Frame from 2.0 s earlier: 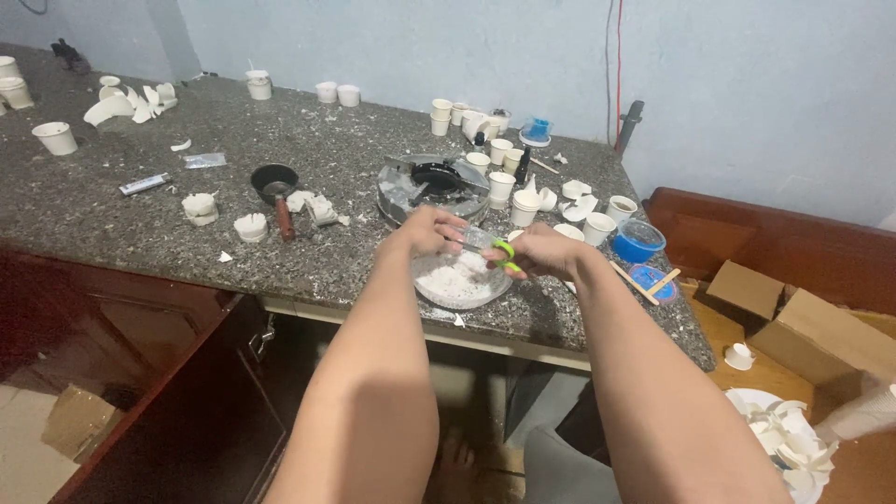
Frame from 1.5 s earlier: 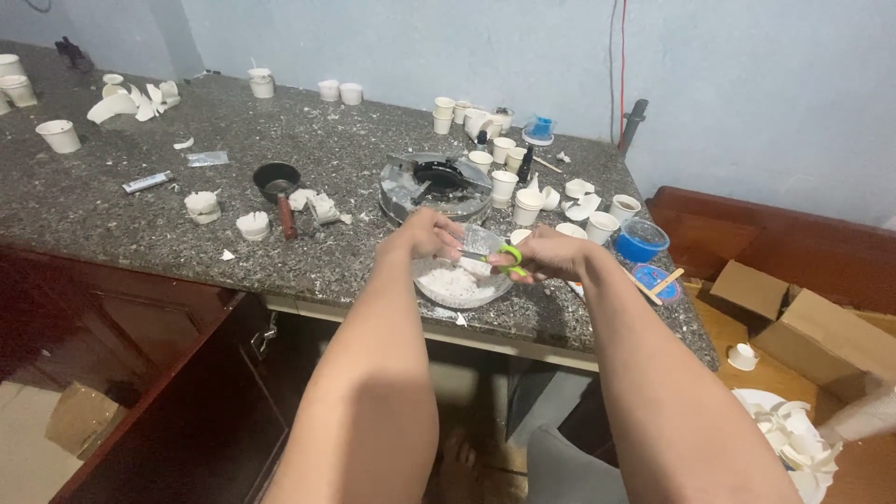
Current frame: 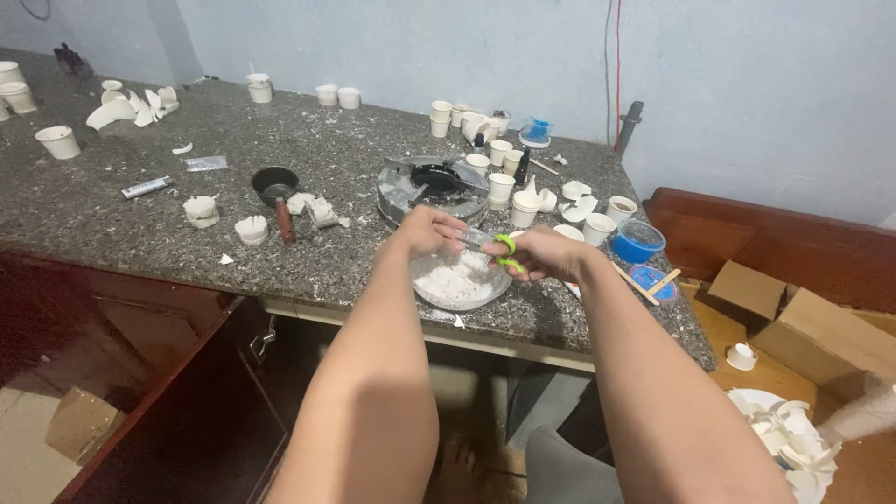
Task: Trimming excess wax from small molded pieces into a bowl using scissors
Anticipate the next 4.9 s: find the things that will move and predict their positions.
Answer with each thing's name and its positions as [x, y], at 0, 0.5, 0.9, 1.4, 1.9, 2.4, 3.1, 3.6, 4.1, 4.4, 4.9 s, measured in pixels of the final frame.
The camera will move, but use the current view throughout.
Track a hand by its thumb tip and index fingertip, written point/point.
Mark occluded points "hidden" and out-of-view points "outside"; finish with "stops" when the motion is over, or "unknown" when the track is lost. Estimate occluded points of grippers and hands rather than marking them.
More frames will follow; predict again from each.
left hand: [461, 255]/[464, 230] [456, 264]/[462, 238] [455, 265]/[460, 240] [459, 261]/[466, 229] [459, 265]/[465, 241] [456, 260]/[460, 244] [454, 263]/[459, 249] [457, 262]/[465, 239] [462, 222]/[453, 238] [451, 230]/[451, 206] [426, 203]/[425, 207]
right hand: [481, 252]/[488, 267] [481, 264]/[493, 274] [481, 259]/[490, 270] [479, 262]/[486, 270] [478, 260]/[486, 270] [478, 257]/[487, 267] [477, 261]/[486, 271] [481, 267]/[490, 273] [491, 275]/[497, 272] [515, 267]/[504, 255] [509, 253]/[503, 238]

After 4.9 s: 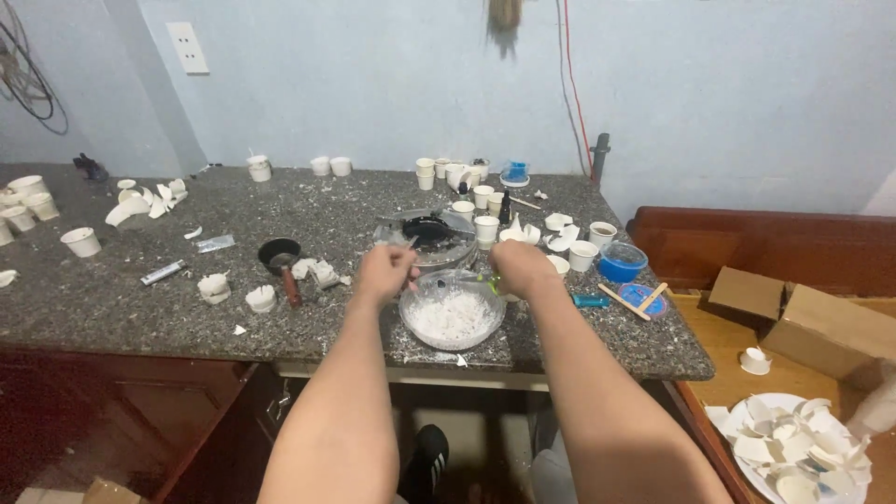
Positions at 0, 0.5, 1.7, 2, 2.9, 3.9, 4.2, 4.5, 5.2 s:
green-handled scissors: [490, 281] [499, 318] [492, 294] [491, 293] [491, 267] [490, 287] [486, 284] [482, 277] [485, 285]
small white wax piece: hidden hidden hidden hidden [430, 252] [431, 258] [434, 261] [434, 264] [435, 273]
left hand: [419, 256]/[419, 259] [423, 285]/[417, 275] [440, 315]/[441, 304] [441, 329]/[443, 313] [428, 256]/[429, 248] [430, 261]/[430, 255] [430, 265]/[429, 262] [433, 268]/[429, 266] [434, 279]/[434, 275]
right hand: [503, 292]/[497, 278] [512, 312]/[503, 306] [505, 288]/[496, 289] [499, 291]/[492, 291] [488, 275]/[483, 266] [481, 293]/[483, 294] [475, 290]/[479, 292] [471, 275]/[474, 288] [470, 293]/[476, 296]

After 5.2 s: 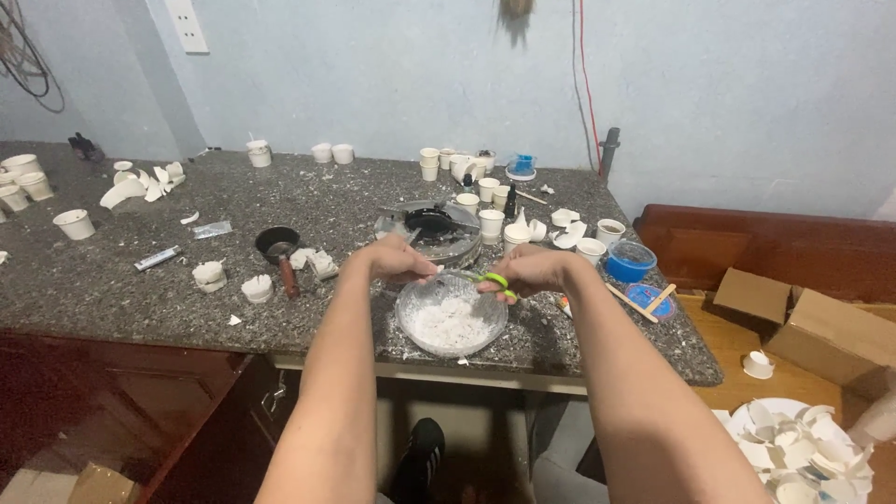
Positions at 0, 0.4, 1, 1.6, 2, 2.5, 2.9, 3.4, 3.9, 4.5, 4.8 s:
left hand: [436, 275]/[437, 271] [429, 282]/[429, 280] [433, 285]/[431, 285] [437, 286]/[435, 285] [434, 278]/[434, 278] [432, 279]/[435, 273] [435, 277]/[437, 271] [438, 276]/[437, 277] [419, 293]/[417, 288] [434, 326]/[435, 316] [429, 305]/[429, 299]
right hand: [474, 291]/[481, 294] [473, 282]/[479, 292] [473, 299]/[482, 300] [470, 290]/[473, 297] [469, 282]/[470, 292] [472, 293]/[483, 297] [470, 284]/[477, 292] [478, 294]/[484, 297] [486, 301]/[498, 300] [486, 307]/[499, 308] [499, 308]/[501, 311]

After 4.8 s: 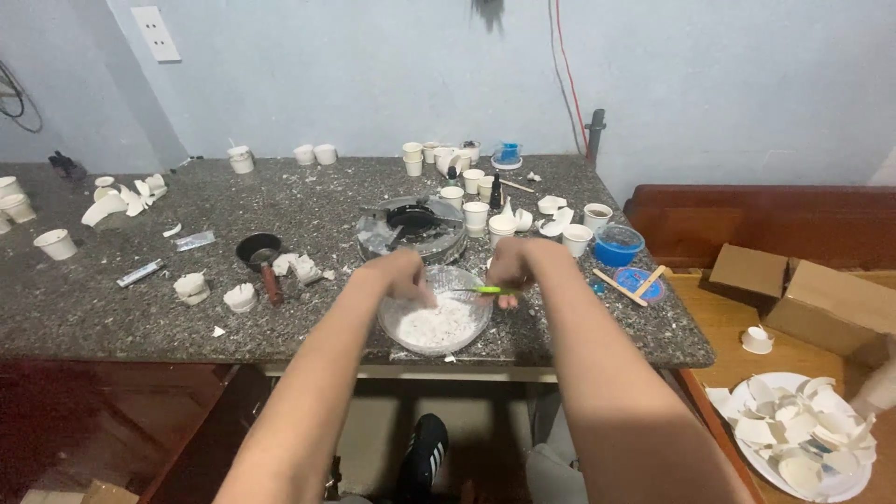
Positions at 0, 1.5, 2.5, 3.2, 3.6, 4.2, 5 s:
green-handled scissors: [484, 290] [519, 206] hidden [390, 237] [374, 248] [348, 265] [470, 241]
white paper cup: [476, 216] [476, 216] [476, 216] [476, 216] [476, 216] [476, 182] [364, 241]
left hand: [417, 302]/[417, 296] [340, 232]/[329, 220] [374, 277]/[385, 220] [391, 171]/[394, 154] [468, 200]/[473, 178] [470, 194]/[488, 171] [354, 266]/[367, 230]
right hand: [485, 301]/[487, 304] [517, 216]/[513, 203] [412, 242]/[388, 232] [406, 220]/[403, 227] [373, 239]/[375, 247] [373, 252]/[366, 256] [490, 245]/[471, 239]

